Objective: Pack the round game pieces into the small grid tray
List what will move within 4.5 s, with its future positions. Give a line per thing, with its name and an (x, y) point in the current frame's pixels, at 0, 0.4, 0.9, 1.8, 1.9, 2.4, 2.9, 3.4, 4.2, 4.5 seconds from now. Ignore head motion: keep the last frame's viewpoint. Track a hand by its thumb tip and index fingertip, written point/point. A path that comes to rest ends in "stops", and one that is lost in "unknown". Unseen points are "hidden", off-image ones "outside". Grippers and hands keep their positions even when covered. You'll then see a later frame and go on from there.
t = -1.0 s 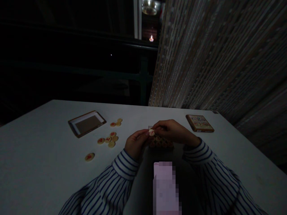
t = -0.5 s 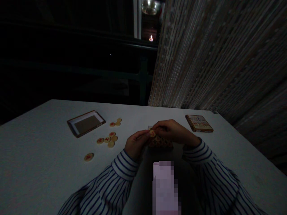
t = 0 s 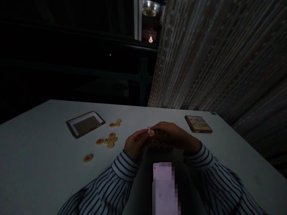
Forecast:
round wooden game piece with red character: (151, 133) (153, 133) (155, 132) (164, 135) (164, 135) hidden hidden hidden hidden hidden
left hand: (152, 134)/(149, 131) (153, 135)/(151, 132) (151, 134)/(149, 132) (148, 136)/(145, 134) stops
right hand: (155, 137)/(149, 131) (155, 138)/(150, 131) (158, 136)/(153, 130) (166, 138)/(164, 138) (166, 138)/(165, 138) (168, 139)/(164, 139) (168, 140)/(165, 140) (167, 140)/(165, 141) (167, 140)/(164, 142) (168, 135)/(165, 135)

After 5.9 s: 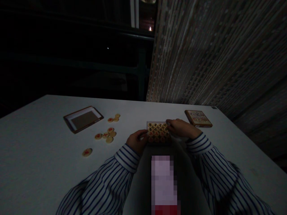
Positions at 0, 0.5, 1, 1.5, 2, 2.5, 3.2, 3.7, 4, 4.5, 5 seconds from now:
round wooden game piece with red character: (87, 152) (87, 152) (87, 152) (87, 152) (87, 152) (87, 152) (87, 152) (88, 154) (88, 155) (87, 153) (100, 148)
left hand: (150, 137)/(149, 132) (149, 137)/(148, 132) (149, 138)/(149, 133) (147, 135)/(146, 131) (126, 138)/(126, 133) (78, 154)/(80, 147) (81, 165)/(82, 152) (86, 159)/(90, 148) (86, 157)/(92, 147) (86, 155)/(91, 143) (103, 151)/(104, 142)
right hand: (168, 126)/(169, 127) (169, 127)/(169, 128) (168, 127)/(168, 128) (168, 124)/(166, 121) (165, 120)/(162, 119) (143, 126)/(142, 126) (107, 144)/(109, 145) (101, 154)/(102, 153) (102, 153)/(103, 152) (107, 148)/(106, 147) (122, 143)/(116, 138)

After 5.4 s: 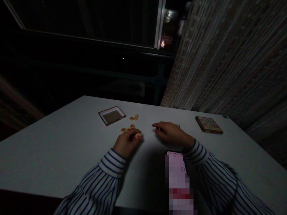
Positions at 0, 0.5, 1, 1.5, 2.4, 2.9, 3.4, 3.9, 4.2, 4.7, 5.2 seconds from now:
round wooden game piece with red character: (138, 137) (149, 135) (158, 128) (163, 128) (161, 129) (162, 129) (163, 129) (164, 129) (164, 129) stops
left hand: (141, 137)/(141, 134) (153, 137)/(153, 133) (163, 130)/(161, 126) (167, 128)/(166, 126) (162, 127)/(162, 126) (162, 128)/(162, 126) (163, 128)/(163, 125) (164, 128)/(163, 125) (165, 128)/(163, 126) (167, 129)/(164, 127) (168, 130)/(166, 128)
right hand: (157, 131)/(151, 126) (166, 128)/(161, 124) (171, 125)/(166, 122) (173, 124)/(169, 122) (174, 126)/(170, 126) (173, 127)/(170, 127) (173, 128)/(169, 128) (172, 130)/(168, 129) (172, 129)/(168, 129) stops

